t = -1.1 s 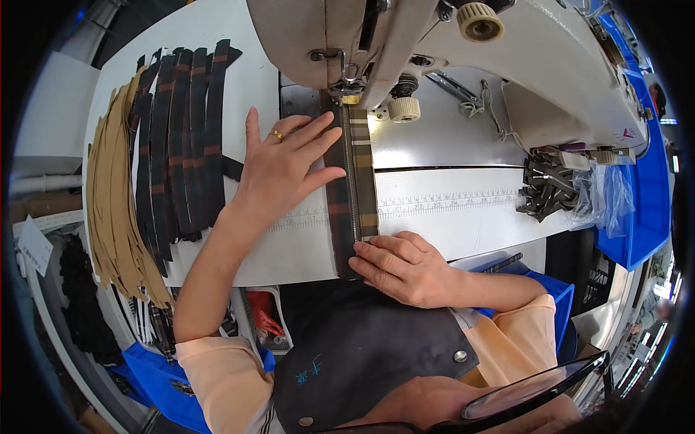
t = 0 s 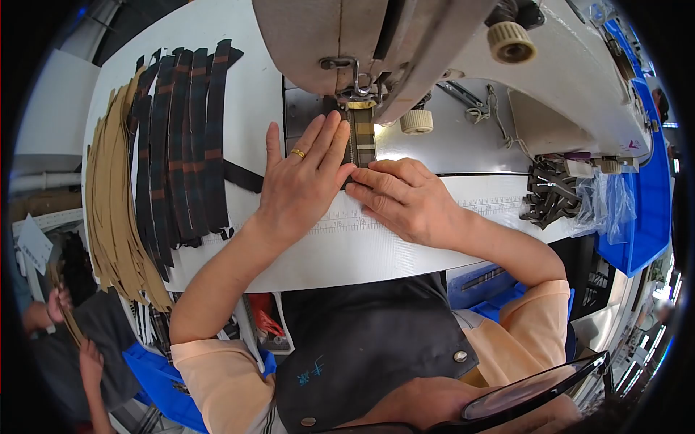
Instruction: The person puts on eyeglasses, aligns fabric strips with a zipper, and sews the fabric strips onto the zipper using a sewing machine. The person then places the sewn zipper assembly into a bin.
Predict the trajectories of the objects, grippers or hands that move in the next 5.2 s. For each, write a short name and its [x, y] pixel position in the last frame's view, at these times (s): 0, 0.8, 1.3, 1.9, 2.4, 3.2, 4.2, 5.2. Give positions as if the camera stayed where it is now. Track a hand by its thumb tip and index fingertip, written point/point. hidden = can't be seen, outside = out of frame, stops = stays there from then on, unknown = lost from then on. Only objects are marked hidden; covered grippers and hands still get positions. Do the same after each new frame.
zipper assembly with plaid and tan fabric strips: [353, 136] [350, 122] [349, 117] [310, 37] [330, 33] [107, 234] [171, 348] [287, 335]
left hand: [345, 170]/[343, 129] [326, 154]/[339, 133] [329, 150]/[340, 131] [312, 133]/[322, 119] [312, 22]/[312, 20] [103, 181]/[120, 144] [171, 334]/[185, 299] [287, 332]/[326, 334]
right hand: [374, 207]/[357, 187] [375, 163]/[360, 144] [377, 161]/[360, 140] [383, 138]/[365, 123] [382, 150]/[368, 137] [383, 151]/[370, 139] [365, 240]/[363, 240] [326, 271]/[321, 262]

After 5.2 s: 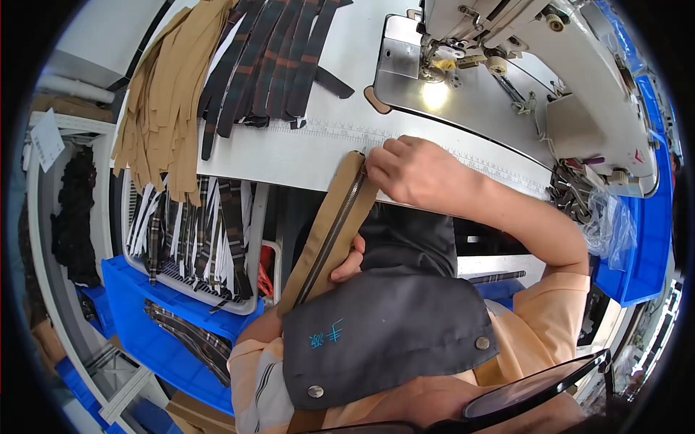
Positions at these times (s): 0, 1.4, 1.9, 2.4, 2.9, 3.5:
zipper assembly with plaid and tan fabric strips: [330, 232] [191, 342] [166, 330] stops
striped plaid fabric strip: hidden hidden [198, 241] [234, 195] [241, 206] [249, 213]
left hand: [324, 238]/[366, 249] [162, 314]/[158, 314] [181, 216]/[186, 213] [236, 206]/[242, 200] [243, 215]/[247, 210] [248, 223]/[252, 222]
right hand: [388, 179]/[386, 169] [398, 109]/[396, 105] [403, 117]/[396, 110] [211, 69]/[200, 71] [210, 80]/[205, 79] [179, 87]/[188, 93]

